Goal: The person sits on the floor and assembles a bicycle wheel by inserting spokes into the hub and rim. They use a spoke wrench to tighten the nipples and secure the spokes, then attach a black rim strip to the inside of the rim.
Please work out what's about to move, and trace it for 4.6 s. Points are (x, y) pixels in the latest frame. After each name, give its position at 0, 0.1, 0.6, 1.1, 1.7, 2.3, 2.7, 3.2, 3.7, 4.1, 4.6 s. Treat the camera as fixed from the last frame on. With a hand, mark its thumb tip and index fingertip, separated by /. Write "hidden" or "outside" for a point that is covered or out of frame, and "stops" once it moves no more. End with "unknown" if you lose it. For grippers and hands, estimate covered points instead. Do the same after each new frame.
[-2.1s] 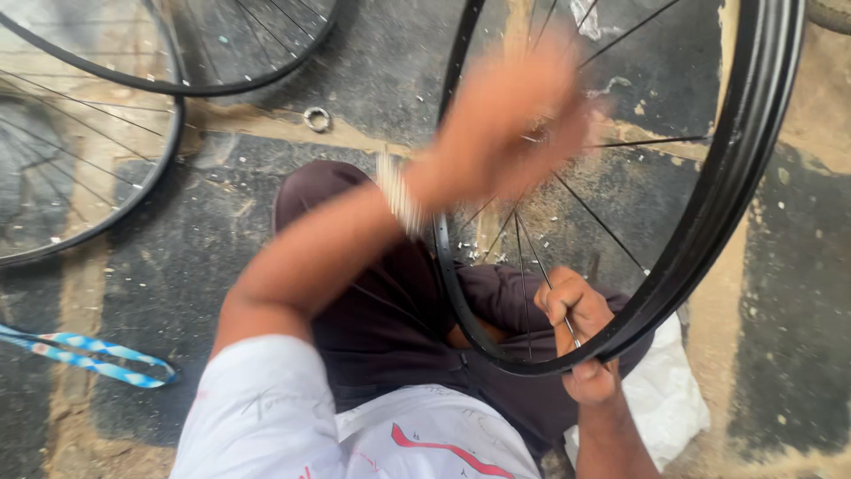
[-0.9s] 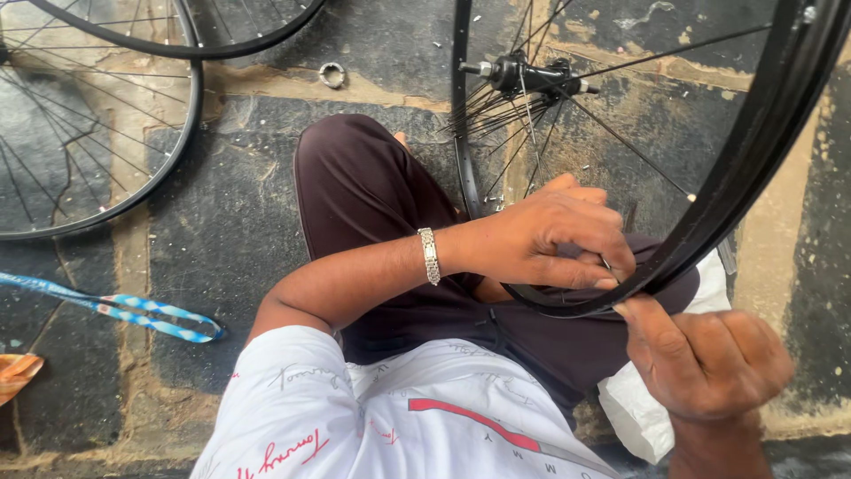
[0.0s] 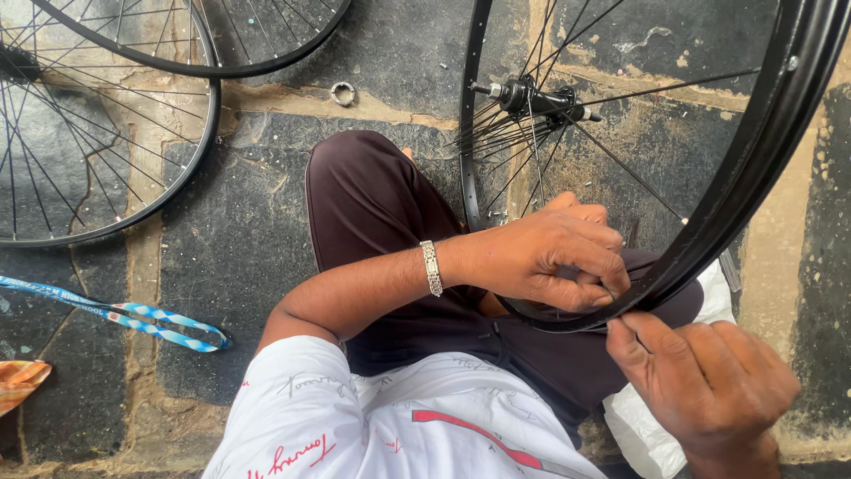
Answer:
partly laced black bicycle wheel: (618, 120) (618, 119) (619, 119) (616, 121) (614, 121) (609, 118) (614, 125) (603, 135) (602, 154) (587, 155) (563, 140)
small silver spoke nipple: hidden hidden hidden hidden hidden hidden hidden hidden hidden (508, 332) (535, 325)
left hand: (601, 312)/(613, 303) (598, 311)/(613, 302) (597, 312)/(609, 304) (598, 313)/(608, 305) (594, 312)/(604, 308) (594, 310)/(594, 307) (594, 313)/(593, 308) (595, 303)/(597, 293) (588, 305)/(577, 295) (580, 298)/(571, 290) (600, 269)/(601, 261)
right hand: (620, 323)/(644, 320) (618, 321)/(642, 318) (619, 318)/(644, 321) (614, 320)/(639, 318) (611, 321)/(636, 324) (604, 320)/(632, 324) (602, 323)/(629, 328) (637, 322)/(648, 329) (504, 360)/(492, 354) (514, 333)/(499, 330) (572, 283)/(546, 297)

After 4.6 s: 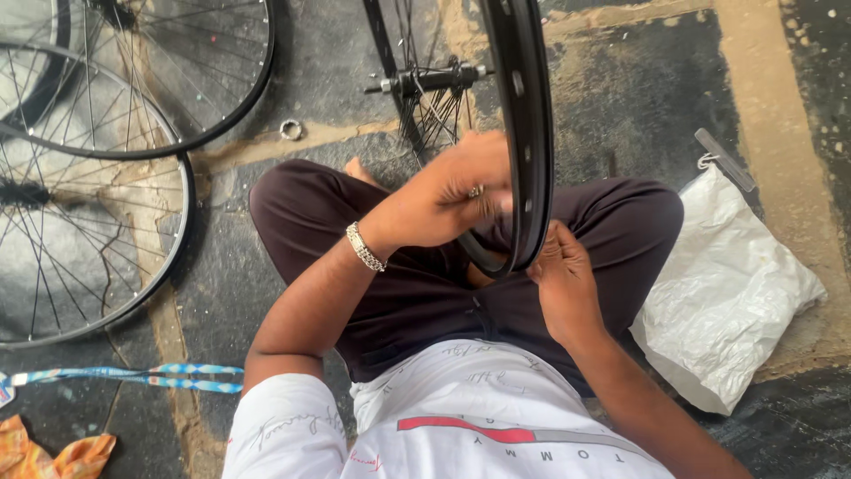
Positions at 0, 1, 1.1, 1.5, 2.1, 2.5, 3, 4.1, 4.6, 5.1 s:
partly laced black bicycle wheel: (463, 93) (478, 95) (481, 94) (486, 98) (483, 100) (477, 77) (492, 50) stops
small silver spoke nipple: (538, 280) (580, 230) (581, 238) (562, 239) (545, 232) hidden hidden hidden hidden hidden
left hand: (522, 204)/(527, 196) (523, 209)/(543, 204) (525, 210)/(544, 204) (533, 210)/(546, 207) (530, 213)/(542, 204) (517, 218)/(533, 205) (531, 222)/(550, 218) (558, 215)/(578, 182) (563, 206)/(583, 169) (566, 205)/(588, 168)
right hand: (549, 227)/(530, 250) (599, 226)/(571, 218) (591, 242)/(568, 223) (564, 246)/(573, 237) (540, 238)/(558, 228) (559, 238)/(554, 225) (559, 244)/(563, 227) (580, 222)/(586, 216) (578, 197)/(584, 186) (582, 198)/(587, 187)

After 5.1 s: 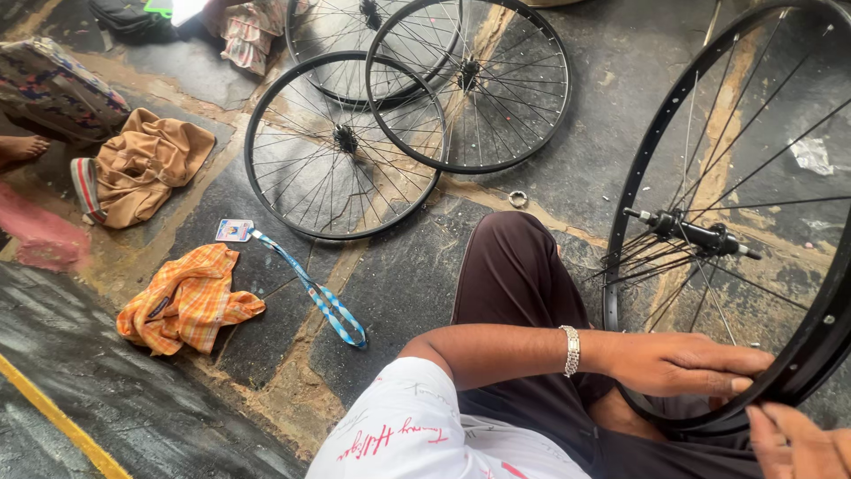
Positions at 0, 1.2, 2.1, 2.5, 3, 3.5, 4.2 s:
partly laced black bicycle wheel: (731, 233) (722, 227) (722, 224) (739, 227) (720, 232) (719, 239) (719, 249)
left hand: (738, 389)/(781, 374) (736, 388)/(779, 374) (741, 387)/(781, 381) (730, 384)/(756, 373) (710, 364)/(737, 365) (747, 239)/(778, 224) (670, 300)/(652, 324)
right hand: (754, 403)/(767, 395) (753, 407)/(776, 400) (750, 389)/(759, 374) (744, 398)/(762, 394) (707, 398)/(751, 393) (618, 359)/(636, 376) (645, 355)/(649, 345)

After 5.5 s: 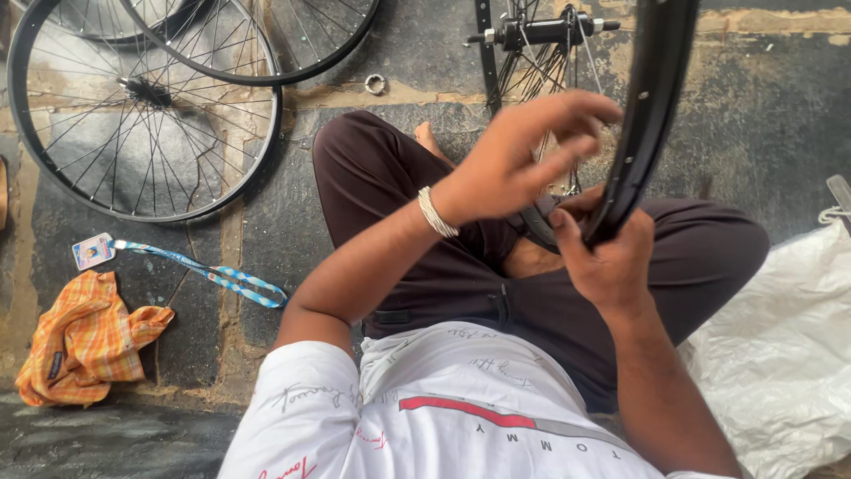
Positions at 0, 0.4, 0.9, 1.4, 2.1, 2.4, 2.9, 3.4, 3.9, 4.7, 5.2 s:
partly laced black bicycle wheel: (578, 67) (579, 81) (572, 88) (566, 88) (542, 76) (533, 72) (524, 69) (513, 64) (515, 61) (519, 54) (521, 62)
small silver spoke nipple: hidden hidden hidden hidden (608, 272) (602, 178) (580, 157) hidden hidden hidden hidden
left hand: (581, 146)/(598, 116) (622, 181)/(614, 159) (599, 187)/(605, 161) (593, 183)/(598, 164) (590, 180)/(583, 156) (591, 182)/(578, 157) (585, 175)/(570, 154) (581, 176)/(582, 134) (563, 153)/(583, 121) (574, 174)/(589, 163) (576, 176)/(586, 168)
right hand: (556, 213)/(566, 211) (540, 253)/(568, 238) (564, 351)/(545, 340) (555, 352)/(548, 347) (608, 283)/(619, 274) (619, 176)/(658, 177) (592, 150)/(606, 145) (586, 146)/(583, 146) (600, 169)/(589, 145) (588, 198)/(594, 174) (580, 190)/(603, 177)

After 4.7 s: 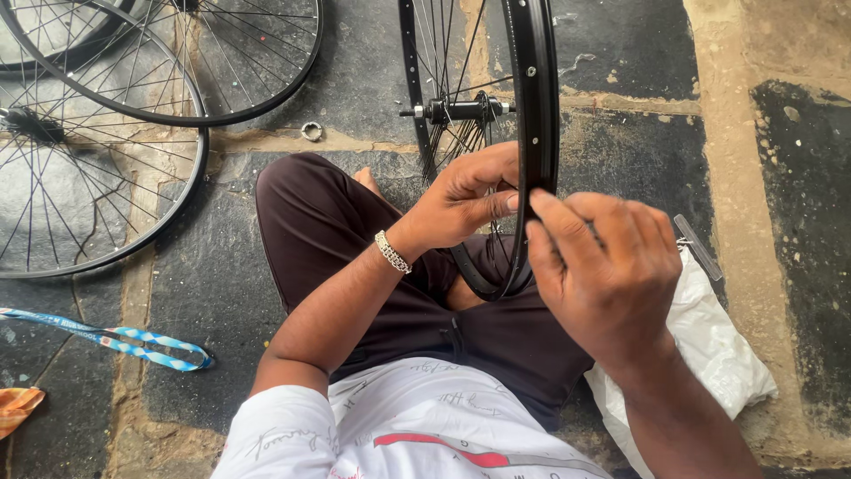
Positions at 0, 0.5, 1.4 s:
partly laced black bicycle wheel: (479, 113) (481, 119) (507, 105)

